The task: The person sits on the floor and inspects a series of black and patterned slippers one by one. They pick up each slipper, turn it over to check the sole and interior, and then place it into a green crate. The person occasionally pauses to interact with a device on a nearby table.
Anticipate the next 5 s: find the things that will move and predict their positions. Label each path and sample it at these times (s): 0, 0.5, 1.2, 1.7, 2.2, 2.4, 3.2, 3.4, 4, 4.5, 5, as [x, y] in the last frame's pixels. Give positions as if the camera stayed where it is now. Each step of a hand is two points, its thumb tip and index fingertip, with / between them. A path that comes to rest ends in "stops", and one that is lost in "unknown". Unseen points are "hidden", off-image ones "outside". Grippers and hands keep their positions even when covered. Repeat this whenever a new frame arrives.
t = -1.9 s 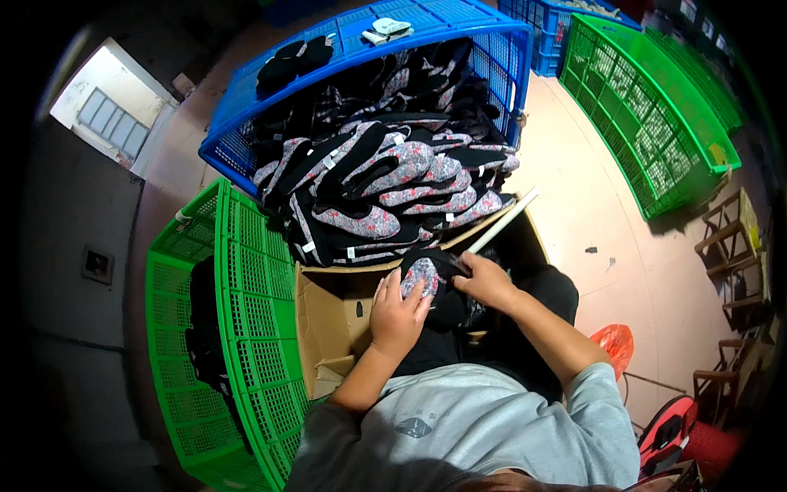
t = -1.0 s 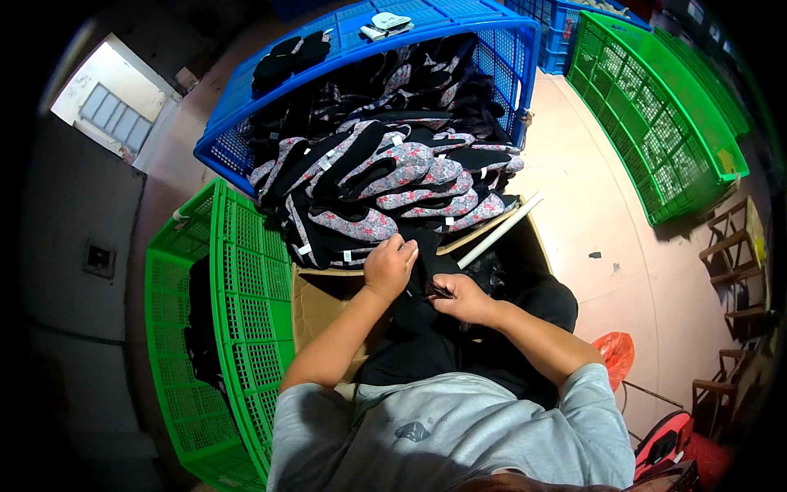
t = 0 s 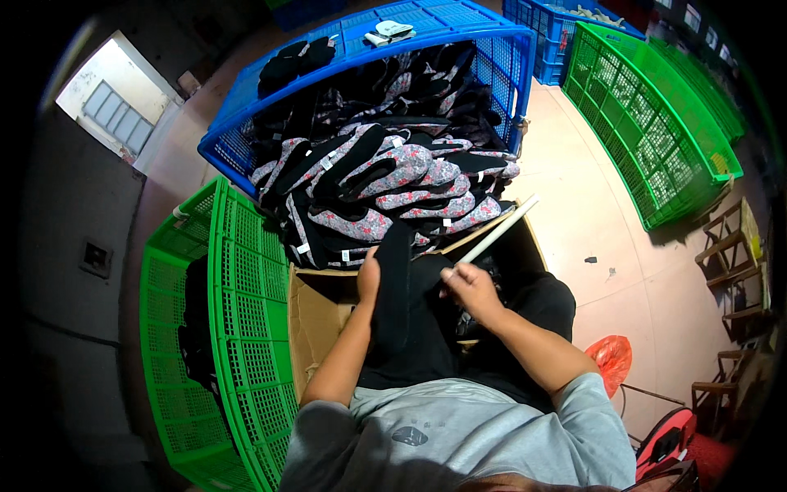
black slipper with floral lining: [393, 289] [427, 313] [469, 314] [470, 318] [452, 273] [456, 273] [467, 287] [468, 289] [465, 310] [442, 317] [400, 293]
small black thread snips: [450, 278] [467, 255] hidden hidden [504, 246] [504, 245] [505, 244] [498, 245] [489, 248] [479, 267] [463, 278]
left hand: [385, 259]/[385, 251] [424, 282]/[427, 275] [439, 297]/[444, 282] [442, 298]/[492, 305] [446, 305]/[424, 263] [441, 304]/[426, 264] [467, 319]/[445, 277] [469, 319]/[449, 283] [479, 320]/[467, 288] [421, 284]/[429, 271] [355, 269]/[382, 247]
right hand: [443, 276]/[450, 287] [460, 261]/[450, 250] [491, 247]/[475, 237] [493, 247]/[470, 238] [488, 244]/[480, 240] [492, 244]/[478, 238] [496, 247]/[481, 230] [489, 256]/[477, 233] [474, 266]/[469, 244] [459, 276]/[452, 254] [445, 292]/[438, 276]

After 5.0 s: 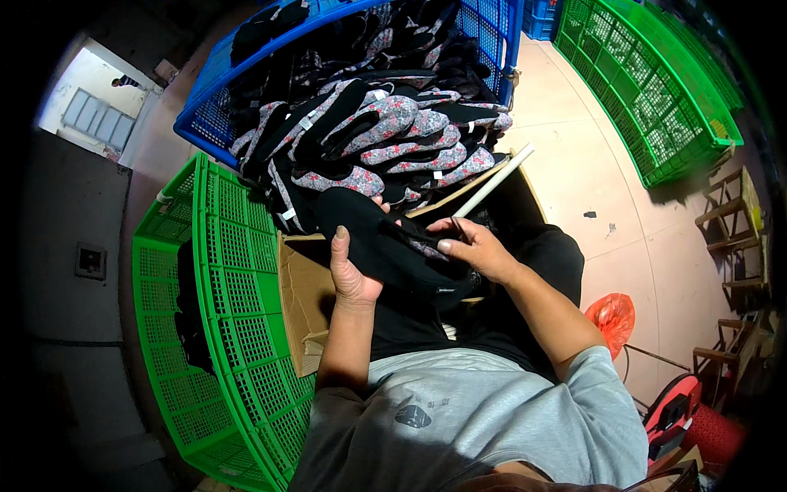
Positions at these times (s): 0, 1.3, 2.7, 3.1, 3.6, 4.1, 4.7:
black slipper with floral lining: [391, 250] [413, 262] [406, 264] [412, 266] [417, 267] [414, 267] [422, 277]
small black thread snips: [459, 230] [442, 246] [460, 243] [464, 246] [465, 241] [462, 243] [464, 253]
left hand: [339, 226]/[369, 201] [371, 237]/[393, 214] [331, 223]/[338, 221] [336, 223]/[349, 222] [340, 226]/[347, 222] [339, 230]/[345, 226] [375, 242]/[367, 230]
right hand: [440, 246]/[431, 229] [433, 265]/[436, 252] [457, 248]/[451, 239] [466, 247]/[457, 241] [472, 239]/[466, 240] [470, 244]/[466, 242] [461, 255]/[462, 257]

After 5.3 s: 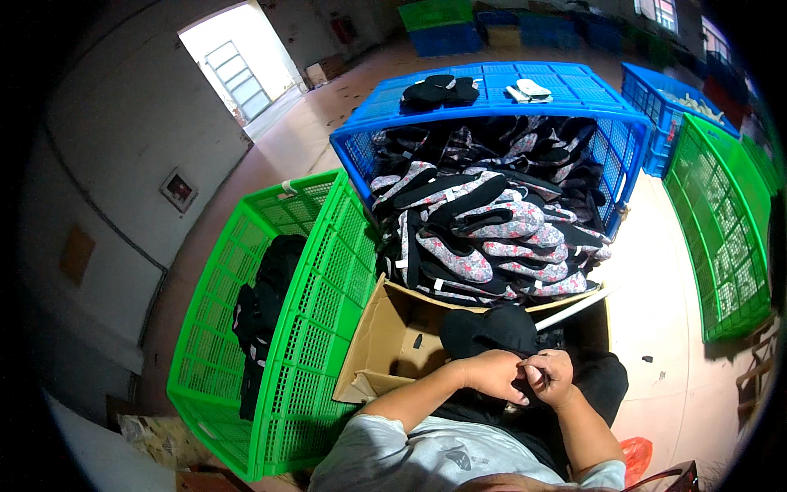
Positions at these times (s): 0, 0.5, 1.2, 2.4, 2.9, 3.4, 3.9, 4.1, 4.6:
black slipper with floral lining: [482, 348] [487, 352] [539, 348] [533, 344] [552, 336] [545, 352] [541, 375] [541, 378] [557, 401]
left hand: [519, 401]/[517, 385] [528, 401]/[513, 392] [503, 412]/[502, 410] [507, 363]/[514, 337] [539, 355]/[540, 336] [534, 358]/[534, 344] [545, 399]/[545, 384] [542, 398]/[545, 382] [556, 429]/[559, 420]
right hand: [528, 364]/[527, 364] [539, 340]/[539, 336] [581, 313]/[548, 305] [551, 326]/[556, 292] [587, 315]/[573, 277] [587, 320]/[567, 286] [574, 319]/[550, 285] [575, 330]/[549, 293] [584, 372]/[557, 327]

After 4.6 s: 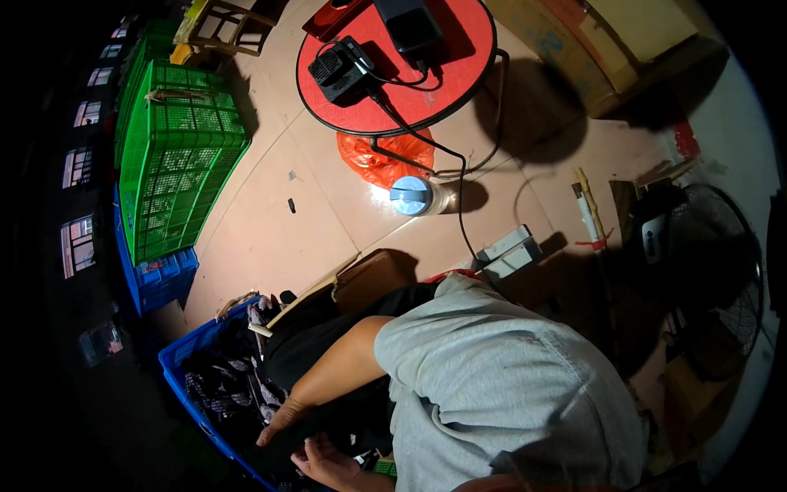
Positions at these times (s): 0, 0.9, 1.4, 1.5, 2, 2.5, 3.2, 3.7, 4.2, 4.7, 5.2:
black slipper with floral lining: [301, 433] [306, 429] [310, 420] [309, 417] [290, 393] hidden hidden hidden hidden hidden hidden
left hand: [305, 440]/[301, 440] [304, 436]/[303, 438] [303, 421]/[308, 426] [303, 416]/[307, 422] [304, 395]/[299, 397] [297, 384]/[293, 385] [292, 382]/[289, 383] [293, 386]/[289, 388] [290, 388]/[287, 389] stops
right hand: [266, 459]/[273, 458] [260, 453]/[271, 458] [259, 427]/[270, 434] [257, 423]/[267, 428] [242, 393]/[246, 400] unknown

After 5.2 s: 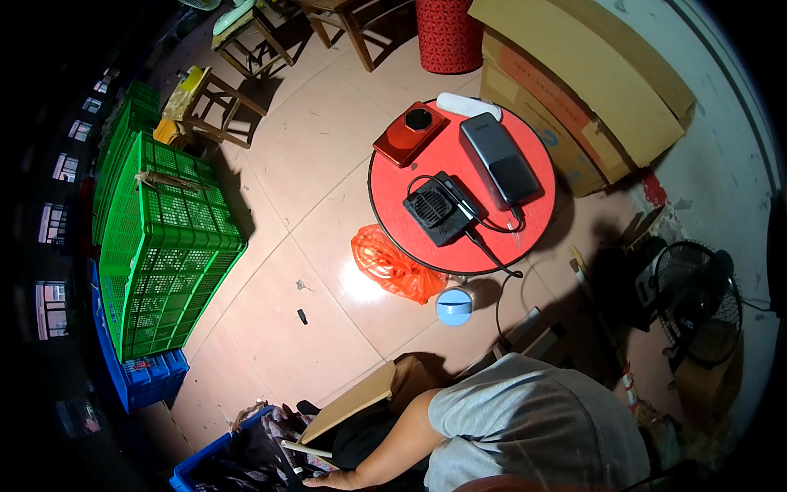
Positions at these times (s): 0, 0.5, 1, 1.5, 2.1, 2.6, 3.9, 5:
black slipper with floral lining: hidden hidden hidden outside [358, 491] [340, 487] stops
small black thread snips: hidden hidden hidden hidden hidden [354, 484] [357, 468] [357, 468]
left hand: outside outside outside outside [359, 488]/[345, 487] [375, 474]/[355, 477] [369, 472]/[363, 472] [369, 472]/[363, 472]

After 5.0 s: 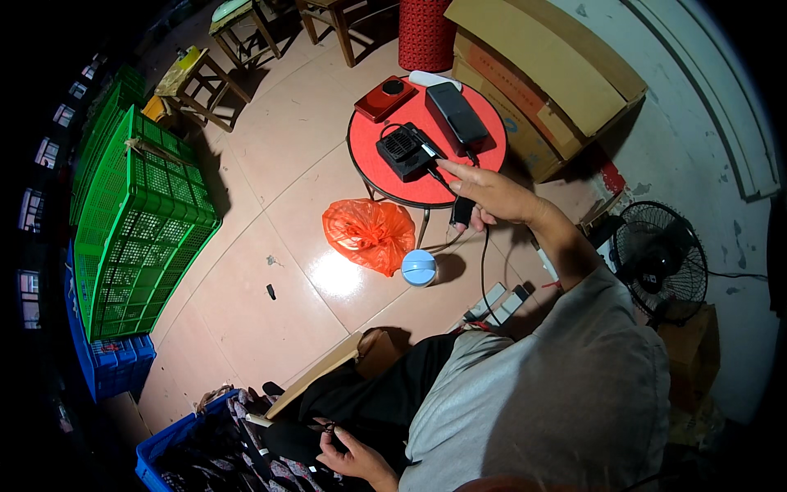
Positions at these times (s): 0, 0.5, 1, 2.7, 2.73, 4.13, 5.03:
black slipper with floral lining: [307, 444] [307, 443] [308, 444] [309, 443] [309, 443] [336, 479] outside
small black thread snips: [323, 427] [323, 426] [324, 427] [326, 424] [325, 424] [348, 459] outside
small black lighter: [461, 210] [461, 208] [461, 207] [419, 292] [411, 305] hidden hidden
left hand: [336, 431]/[330, 433] [336, 431]/[330, 433] [335, 431]/[329, 433] [338, 431]/[331, 432] [339, 430]/[331, 432] [350, 467]/[346, 464] outside
right hand: [455, 184]/[443, 164] [456, 183]/[443, 164] [456, 180]/[443, 164] [420, 287]/[394, 286] [412, 304]/[387, 305] [371, 466]/[359, 459] outside

